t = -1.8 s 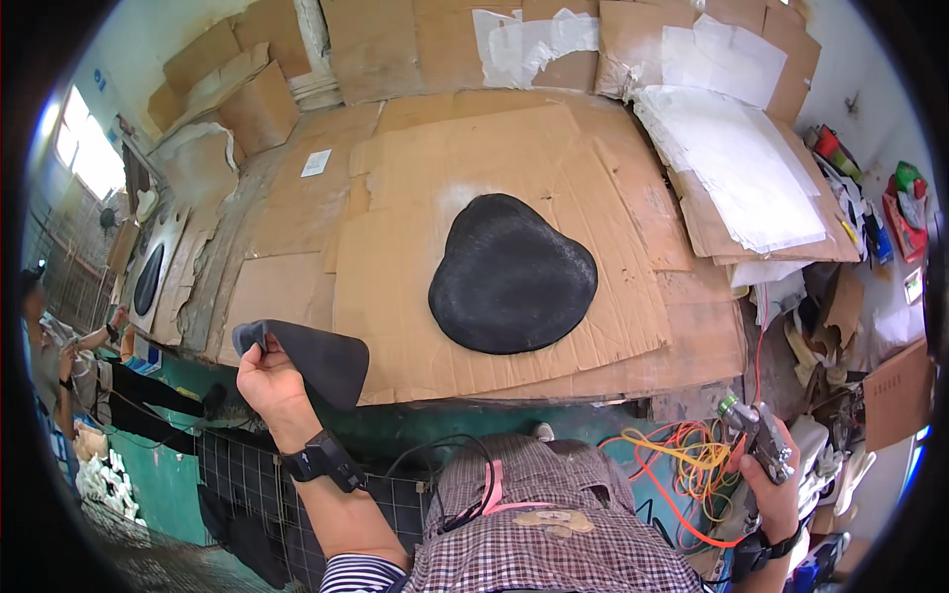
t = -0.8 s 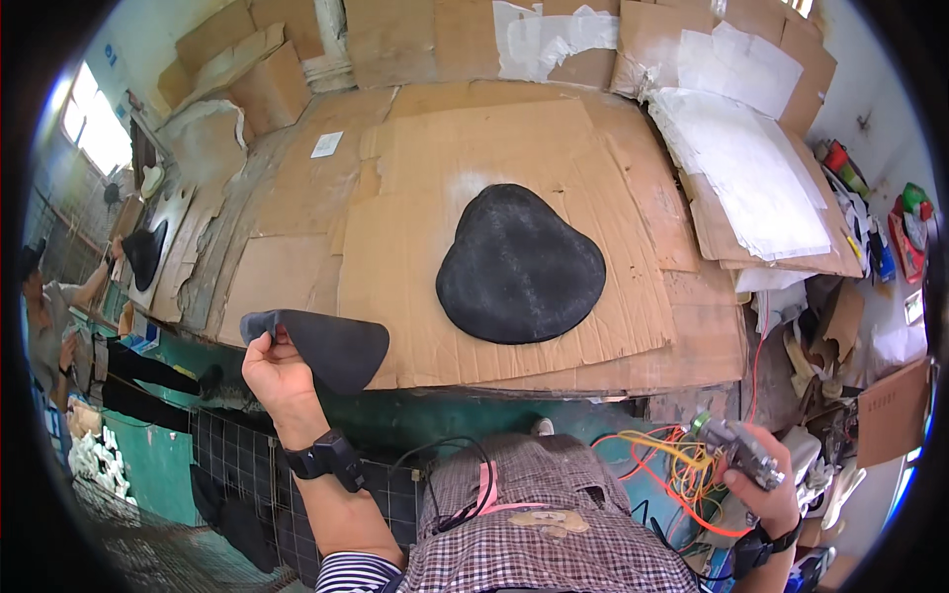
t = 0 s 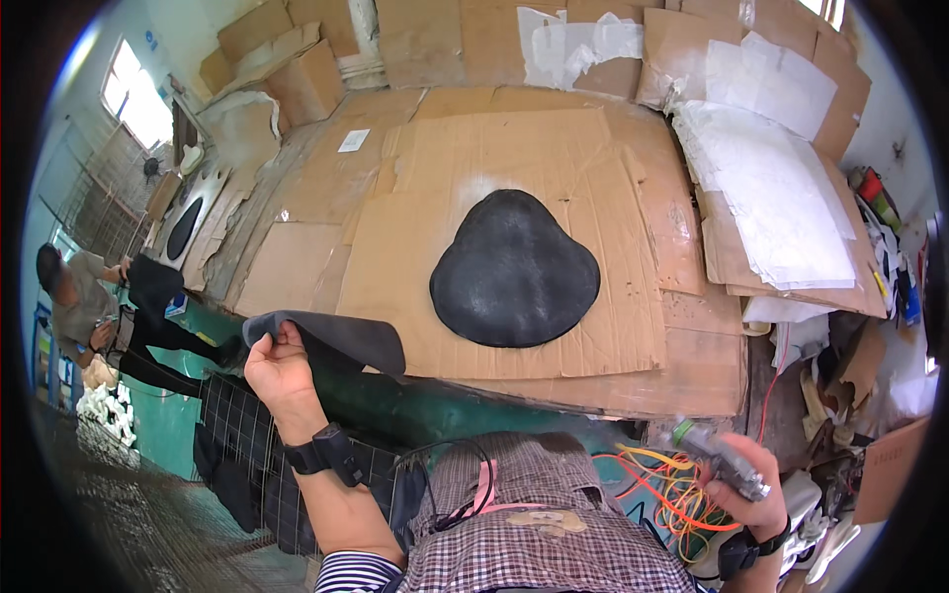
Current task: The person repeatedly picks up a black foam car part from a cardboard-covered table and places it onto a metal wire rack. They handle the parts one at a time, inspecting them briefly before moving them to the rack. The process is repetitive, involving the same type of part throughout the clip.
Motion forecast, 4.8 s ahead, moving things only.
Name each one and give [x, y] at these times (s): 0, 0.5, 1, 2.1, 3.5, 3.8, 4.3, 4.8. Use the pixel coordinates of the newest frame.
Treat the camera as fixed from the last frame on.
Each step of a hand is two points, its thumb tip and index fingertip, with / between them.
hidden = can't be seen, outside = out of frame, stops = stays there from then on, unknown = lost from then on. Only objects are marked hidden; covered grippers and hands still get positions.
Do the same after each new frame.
metal spray gun: [725, 460] [737, 464] [658, 445] [449, 509] [606, 418] [548, 437] [505, 464] [511, 467]
black foam part: [334, 337] [333, 355] [280, 411] [340, 556] stops
black foam part: [513, 273] [513, 273] [513, 273] [513, 273] [403, 371] [335, 445] [323, 465] [345, 476]
left hand: [264, 336]/[263, 322] [263, 366]/[259, 353] [257, 440]/[238, 423] [385, 562]/[380, 564] [344, 395]/[344, 388] [308, 465]/[307, 454] [324, 503]/[320, 498] [405, 523]/[408, 523]
right hand: [709, 488]/[715, 442] [724, 495]/[727, 446] [644, 482]/[647, 429] [461, 537]/[441, 497] [603, 444]/[603, 409] [553, 463]/[543, 428] [514, 489]/[497, 458] [516, 488]/[503, 454]

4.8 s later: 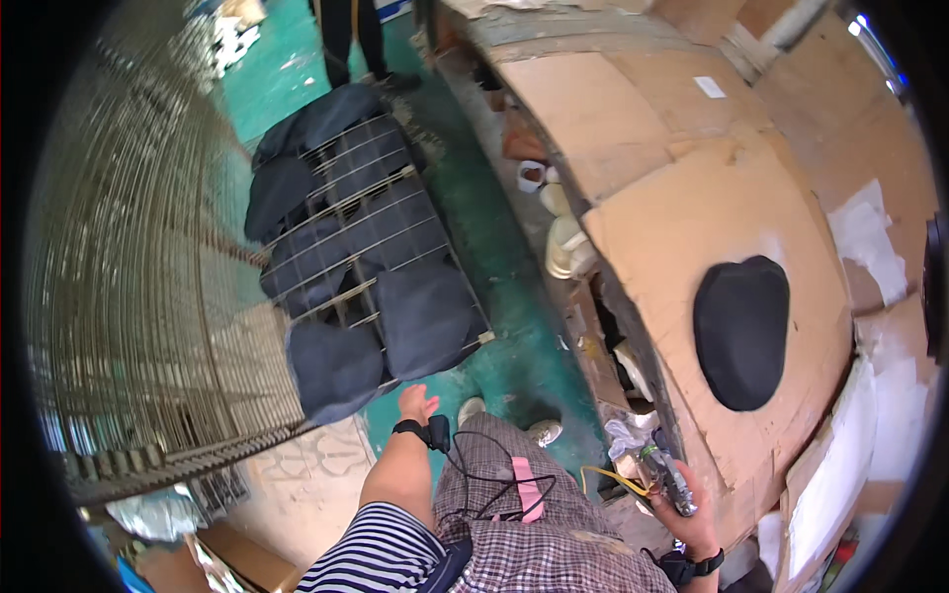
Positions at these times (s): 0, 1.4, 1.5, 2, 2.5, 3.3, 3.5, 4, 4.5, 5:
metal spray gun: [667, 479] [778, 550] [774, 564] [780, 538] [765, 566] [778, 557] [770, 569] [759, 569] [781, 565] [777, 551]
left hand: [419, 385]/[418, 385] [577, 307]/[573, 312] [572, 303]/[567, 307] [602, 302]/[602, 291] [645, 294]/[646, 288] [668, 294]/[664, 282] [674, 298]/[668, 292] [697, 297]/[690, 299] [684, 303]/[680, 293] [714, 324]/[720, 310]
right hand: [652, 498]/[669, 463] [763, 556]/[777, 536] [764, 566]/[777, 548] [766, 543]/[783, 520] [754, 572]/[768, 551] [765, 563]/[784, 536] [754, 576]/[771, 556] [742, 580]/[764, 554] [769, 573]/[782, 554] [760, 565]/[779, 534]

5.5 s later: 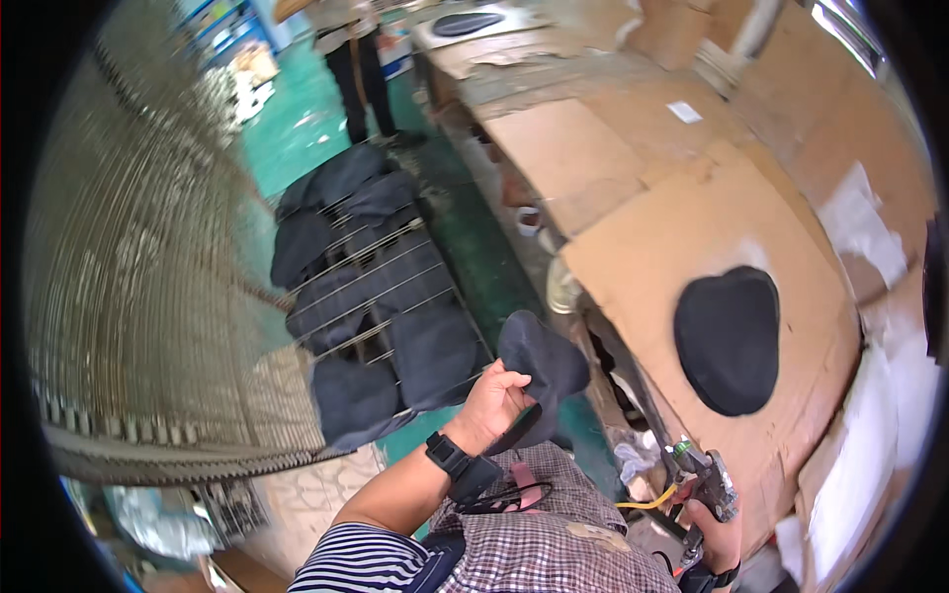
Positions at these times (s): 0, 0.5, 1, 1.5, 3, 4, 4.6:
metal spray gun: [706, 477] [613, 454] [612, 453] [734, 512] [742, 575] [774, 560] [774, 567]
black foam part: [540, 366] [360, 329] [323, 315] stops
left hand: [526, 380]/[531, 351] [327, 323]/[325, 321] [333, 345]/[350, 359] [469, 332]/[469, 326] [573, 341]/[574, 331] [641, 312]/[642, 304] [663, 322]/[656, 319]
right hand: [689, 506]/[696, 473] [596, 484]/[612, 443] [595, 481]/[610, 442] [709, 530]/[736, 499] [722, 585]/[743, 560] [757, 568]/[779, 543] [757, 576]/[776, 553]

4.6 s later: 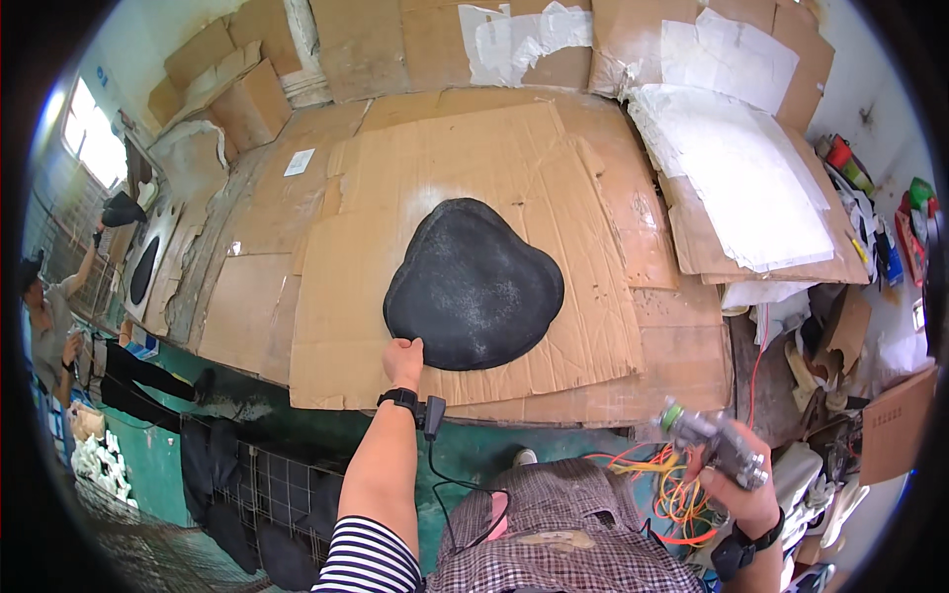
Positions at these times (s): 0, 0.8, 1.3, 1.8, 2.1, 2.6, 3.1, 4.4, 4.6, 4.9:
metal spray gun: [719, 442] [744, 425] [716, 431] [624, 434] [529, 443] [415, 465] [376, 473] [442, 486] [425, 493] [418, 493]
black foam part: [473, 288] [472, 288] [471, 278] [336, 314] [291, 467] [276, 485] stops
left hand: [415, 344]/[411, 346] [418, 335]/[417, 334] [428, 295]/[416, 283] [282, 332]/[280, 314] [267, 485]/[249, 474] [255, 497]/[252, 501] [295, 498]/[302, 508] [398, 532]/[402, 528] [326, 535]/[328, 529] [299, 529]/[302, 529]
right hand: [700, 477]/[707, 425] [727, 456]/[736, 404] [696, 468]/[704, 412] [619, 468]/[613, 427] [539, 476]/[527, 439] [424, 486]/[412, 463] [384, 493]/[369, 459] [455, 507]/[432, 481] [437, 511]/[416, 488] [426, 511]/[414, 488]

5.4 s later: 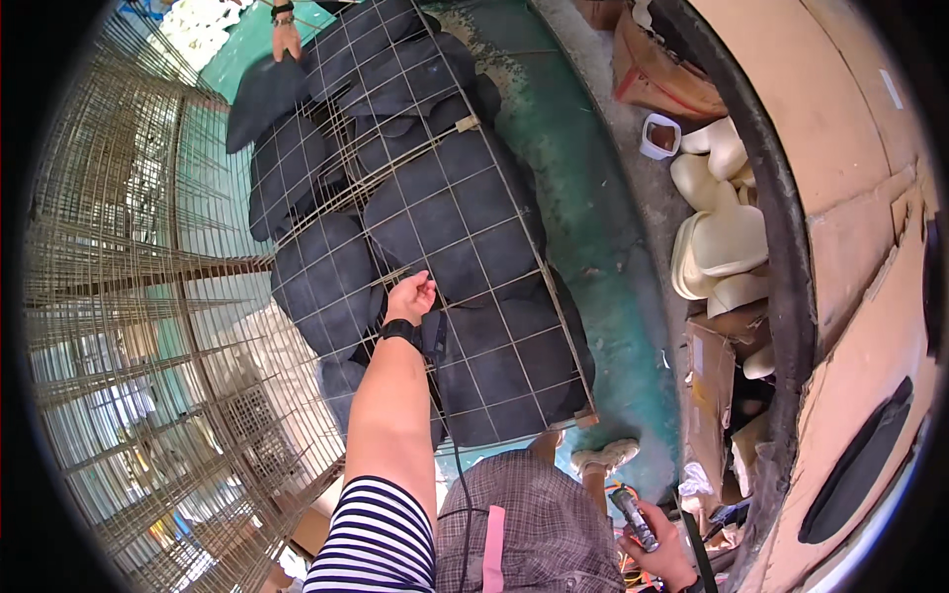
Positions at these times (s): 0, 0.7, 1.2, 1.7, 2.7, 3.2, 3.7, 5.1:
metal spray gun: [633, 519] [631, 516] [673, 569] hidden hidden hidden hidden hidden
left hand: [424, 274]/[426, 271] [410, 279]/[408, 280] [412, 363]/[407, 350] [614, 431]/[617, 415] [718, 470]/[724, 454] [781, 443]/[783, 427] [808, 423]/[809, 411] [819, 432]/[811, 430]
right hand: [620, 543]/[636, 508] [615, 541]/[633, 504] [653, 587]/[678, 553] unknown

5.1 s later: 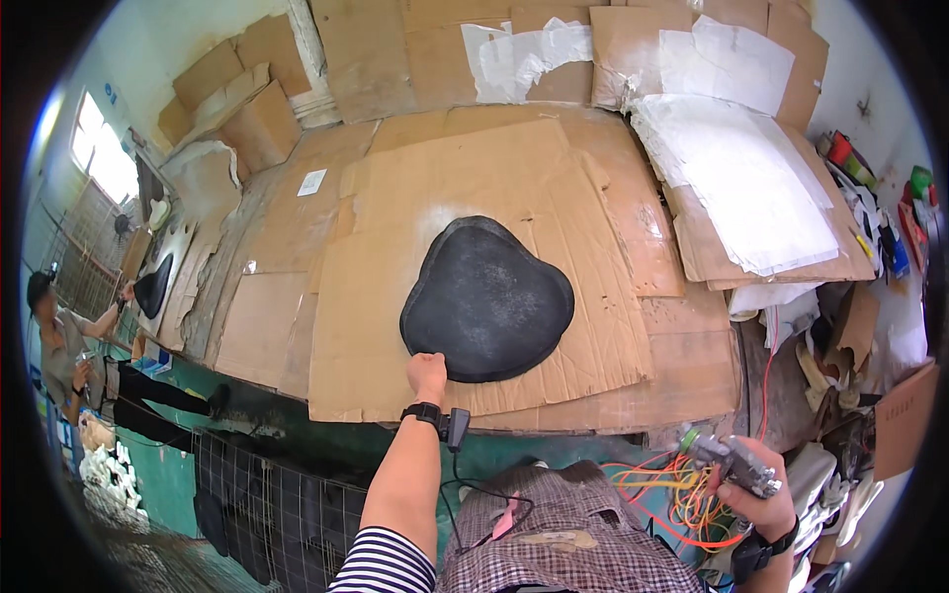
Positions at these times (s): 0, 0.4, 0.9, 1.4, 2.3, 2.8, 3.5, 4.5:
metal spray gun: [734, 461] [732, 431] [710, 446] [683, 449] [737, 480] [700, 432] [722, 446] [746, 457]
black foam part: [486, 301] [485, 301] [455, 275] [323, 352] [300, 438] [300, 444] [322, 444] [317, 474]
left hand: [438, 355]/[438, 361] [434, 344]/[434, 344] [375, 274]/[379, 269] [274, 339]/[280, 321] [243, 406]/[243, 394] [252, 421]/[252, 413] [263, 428]/[260, 408] [267, 453]/[258, 435]
right hand: [718, 494]/[724, 442] [717, 462]/[723, 414] [691, 478]/[698, 431] [669, 482]/[672, 433] [715, 511]/[725, 459] [676, 462]/[684, 413] [707, 477]/[707, 431] [725, 490]/[735, 438]

